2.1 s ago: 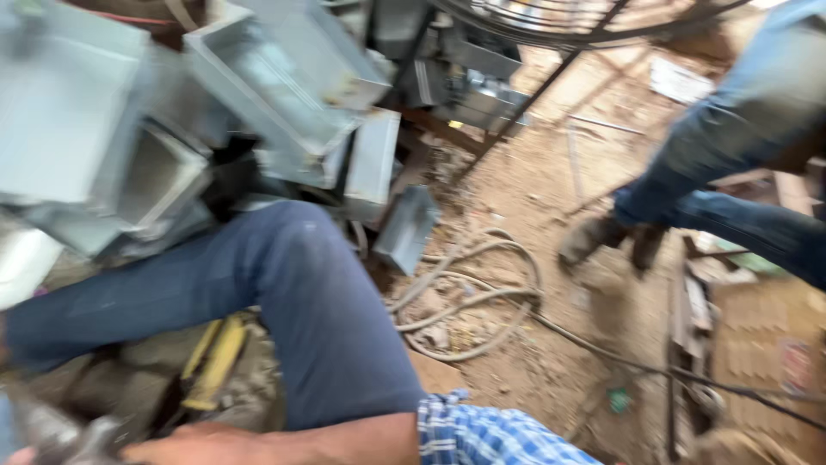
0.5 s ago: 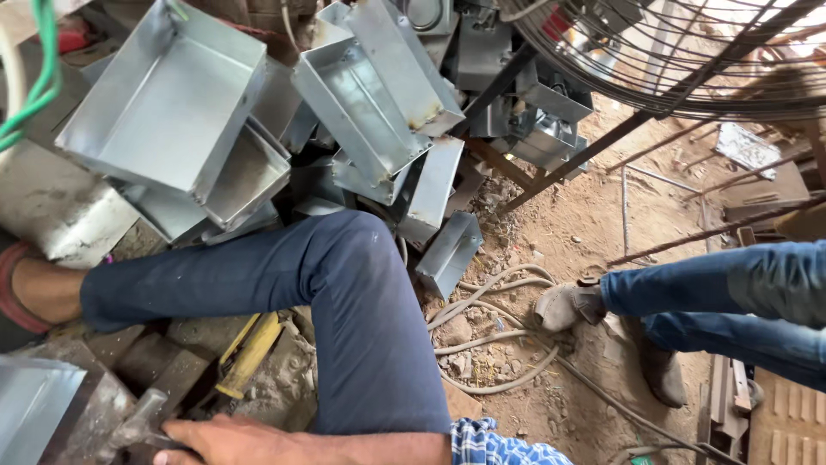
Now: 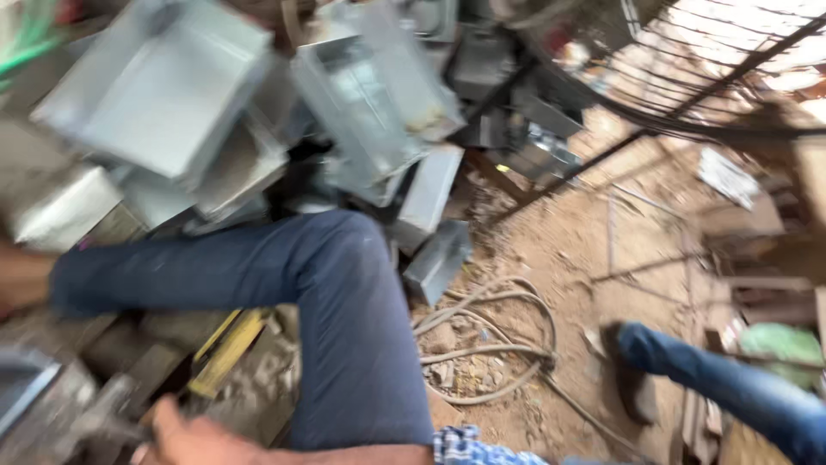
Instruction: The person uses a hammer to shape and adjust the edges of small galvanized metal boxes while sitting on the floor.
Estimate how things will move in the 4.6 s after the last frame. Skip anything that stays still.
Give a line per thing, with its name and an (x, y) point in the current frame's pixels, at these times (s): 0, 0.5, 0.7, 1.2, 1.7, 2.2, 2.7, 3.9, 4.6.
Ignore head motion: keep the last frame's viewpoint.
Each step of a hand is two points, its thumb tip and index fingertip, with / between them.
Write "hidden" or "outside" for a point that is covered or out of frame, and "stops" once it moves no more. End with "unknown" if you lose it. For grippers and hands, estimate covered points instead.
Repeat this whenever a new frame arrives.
ball-peen hammer: (119, 424) (255, 291) (241, 291) (275, 256) (239, 238) (277, 233) (307, 258) (200, 315) (266, 272)
small galvanized metal box: (23, 387) (57, 353) (38, 366) (29, 383) (27, 387) (29, 386) (36, 384) (25, 385) (35, 381)
left hand: (130, 281)/(116, 227) (55, 357)/(35, 318) (70, 369)/(31, 328) (48, 352)/(34, 345) (40, 350)/(30, 347) (47, 348)/(34, 347) (49, 349)/(37, 346) (42, 347)/(28, 339) (50, 351)/(38, 342)
right hand: (166, 434)/(177, 399) (270, 314)/(259, 314) (252, 313)/(244, 315) (202, 311)/(211, 289) (206, 300)/(207, 299) (248, 294)/(246, 291) (271, 308)/(265, 305) (243, 346)/(248, 339) (198, 336)/(209, 327)

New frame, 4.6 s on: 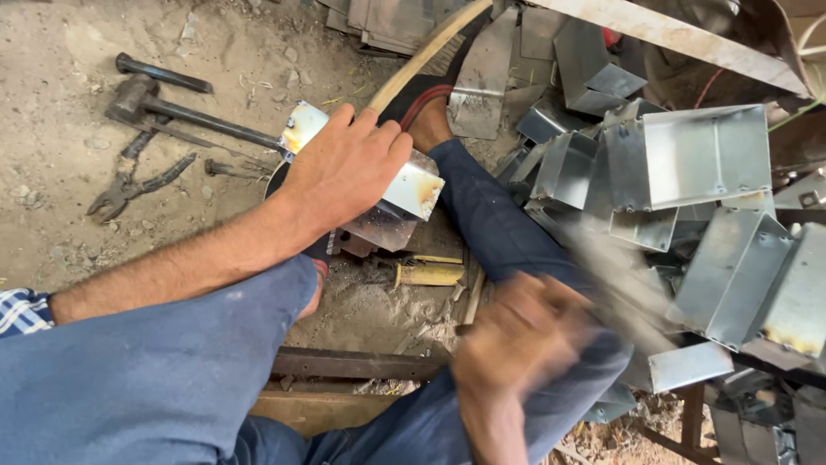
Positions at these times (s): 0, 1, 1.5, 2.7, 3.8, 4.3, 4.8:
ball-peen hammer: (596, 300) (481, 215) (470, 323) (447, 287) (533, 231) (480, 225) (512, 236)
small galvanized metal box: (363, 164) (366, 165) (396, 190) (417, 113) (406, 155) (403, 159) (399, 158)
left hand: (389, 159)/(392, 148) (388, 161)/(389, 152) (395, 212)/(419, 154) (446, 157)/(431, 27) (423, 126)/(412, 121) (425, 129)/(412, 124) (418, 131)/(407, 126)
right hand: (493, 271)/(494, 269) (473, 250)/(478, 243) (479, 319)/(454, 326) (450, 301)/(420, 303) (514, 288)/(536, 237) (498, 294)/(507, 241) (512, 301)/(531, 252)

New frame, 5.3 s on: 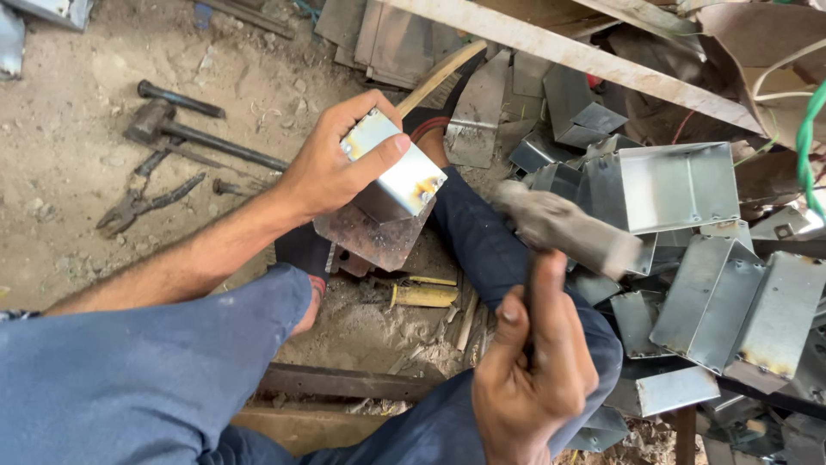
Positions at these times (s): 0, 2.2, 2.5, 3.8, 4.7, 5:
ball-peen hammer: (549, 245) (432, 264) (458, 265) (523, 180) (595, 197) (488, 217)
small galvanized metal box: (390, 168) hidden hidden (400, 162) (407, 168) (408, 172)
right hand: (491, 292)/(507, 242) (421, 279)/(431, 274) (451, 291)/(461, 283) (552, 254)/(557, 210) (574, 271)/(607, 219) (516, 275)/(528, 228)

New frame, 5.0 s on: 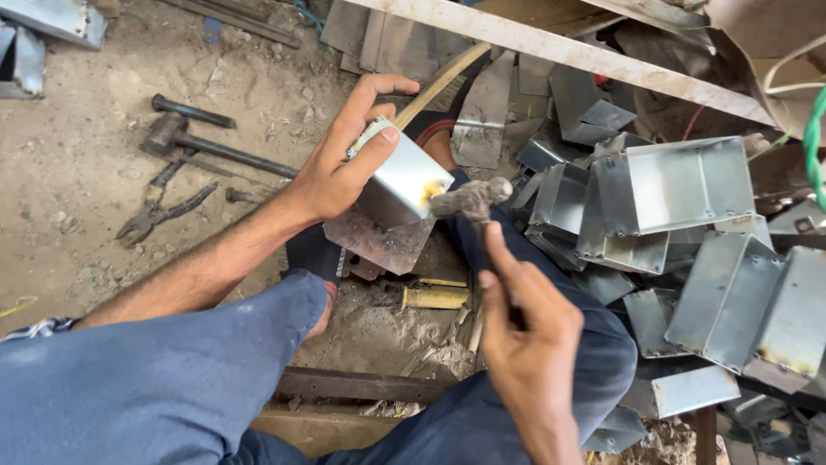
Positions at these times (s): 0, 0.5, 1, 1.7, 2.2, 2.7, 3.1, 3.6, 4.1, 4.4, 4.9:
ball-peen hammer: (479, 220) (469, 222) (551, 197) (497, 195) (526, 260) (472, 296) (449, 263) (448, 252) (482, 275) (639, 280) (632, 239)
small galvanized metal box: (400, 177) (401, 170) (402, 176) (398, 181) (380, 197) (385, 233) (386, 234) (390, 230) (408, 213) (405, 202) (414, 199)
left hand: (391, 133)/(410, 84) (390, 135)/(414, 94) (395, 136)/(420, 99) (386, 137)/(406, 106) (396, 141)/(392, 146) (433, 185)/(429, 195) (434, 186)/(429, 194) (436, 163)/(424, 161) (427, 198)/(442, 187) (428, 184)/(437, 159) (432, 179)/(437, 138)
right hand: (508, 277)/(518, 230) (512, 290)/(513, 235) (541, 276)/(559, 224) (529, 263)/(563, 208) (526, 308)/(544, 260) (493, 337)/(503, 306) (480, 324)/(491, 278) (465, 319)/(466, 266) (488, 323)/(501, 280) (569, 325)/(621, 286) (569, 282)/(609, 230)

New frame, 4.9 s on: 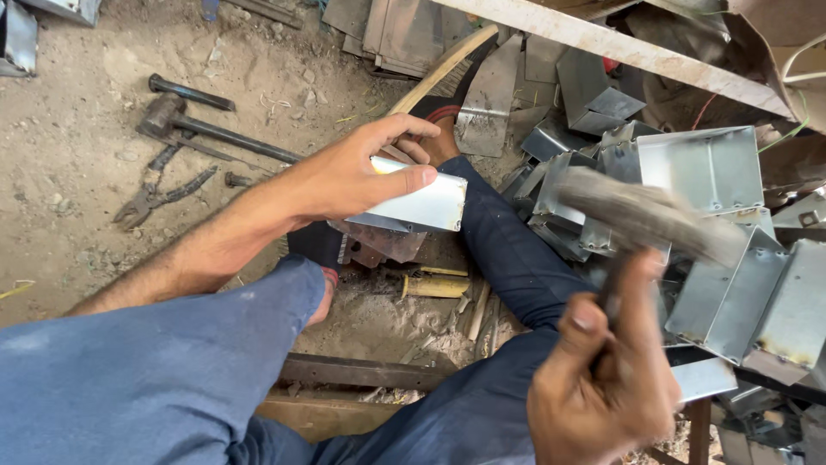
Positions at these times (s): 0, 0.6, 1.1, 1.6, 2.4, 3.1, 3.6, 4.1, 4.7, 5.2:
ball-peen hammer: (632, 245) (514, 236) (522, 265) (540, 273) (525, 258) (476, 229) (540, 256) (509, 248) (542, 232) (480, 224)
small galvanized metal box: (410, 200) (405, 200) (412, 183) (412, 183) (417, 185) (421, 187) (425, 177) (437, 169) (428, 166) (429, 170)
left hand: (428, 180)/(435, 138) (425, 180)/(435, 136) (434, 164)/(444, 130) (428, 160)/(438, 139) (438, 164)/(450, 150) (437, 164)/(452, 168) (433, 149)/(453, 150) (423, 160)/(448, 111) (431, 147)/(460, 119) (432, 150)/(460, 119)
right hand: (568, 288)/(609, 236) (521, 300)/(537, 249) (511, 303)/(536, 266) (523, 304)/(547, 272) (521, 303)/(555, 263) (494, 288)/(505, 245) (511, 281)/(522, 252) (505, 285)/(527, 244) (520, 282)/(544, 243) (497, 286)/(510, 242)

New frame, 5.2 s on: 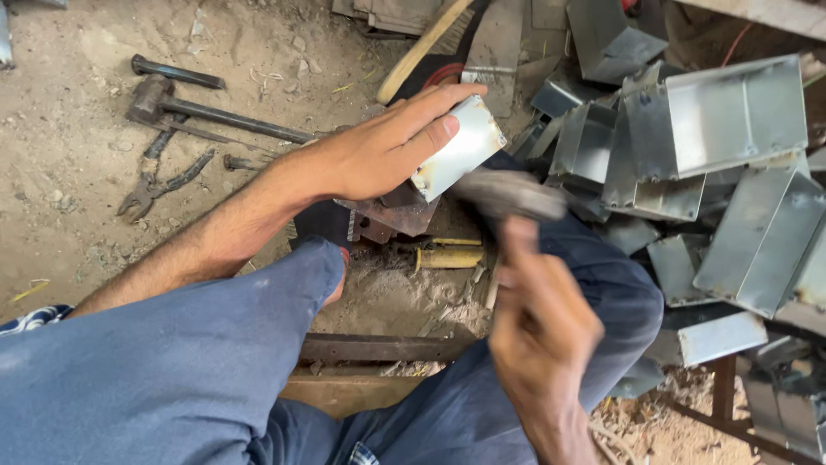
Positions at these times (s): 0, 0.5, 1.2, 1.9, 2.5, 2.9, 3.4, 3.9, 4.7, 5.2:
ball-peen hammer: (510, 207) (562, 224) (545, 175) (556, 181) (526, 195) (571, 164) (527, 160) (603, 154) (581, 139) (593, 148)
small galvanized metal box: (449, 149) (452, 145) (448, 148) (431, 160) (440, 171) (442, 160) (440, 149) stops
left hand: (452, 126)/(480, 88) (448, 121)/(473, 83) (447, 124)/(467, 84) (460, 122)/(464, 111) (457, 123)/(447, 133) (463, 114)/(448, 120) (457, 107)/(442, 117) (451, 104)/(439, 117) stops
right hand: (530, 272)/(546, 226) (542, 250)/(567, 215) (535, 237)/(553, 195) (563, 249)/(583, 187) (532, 264)/(546, 201) (564, 239)/(597, 179) (538, 225)/(569, 168) (590, 219)/(632, 165) (566, 209)/(591, 152) (572, 215)/(610, 166)

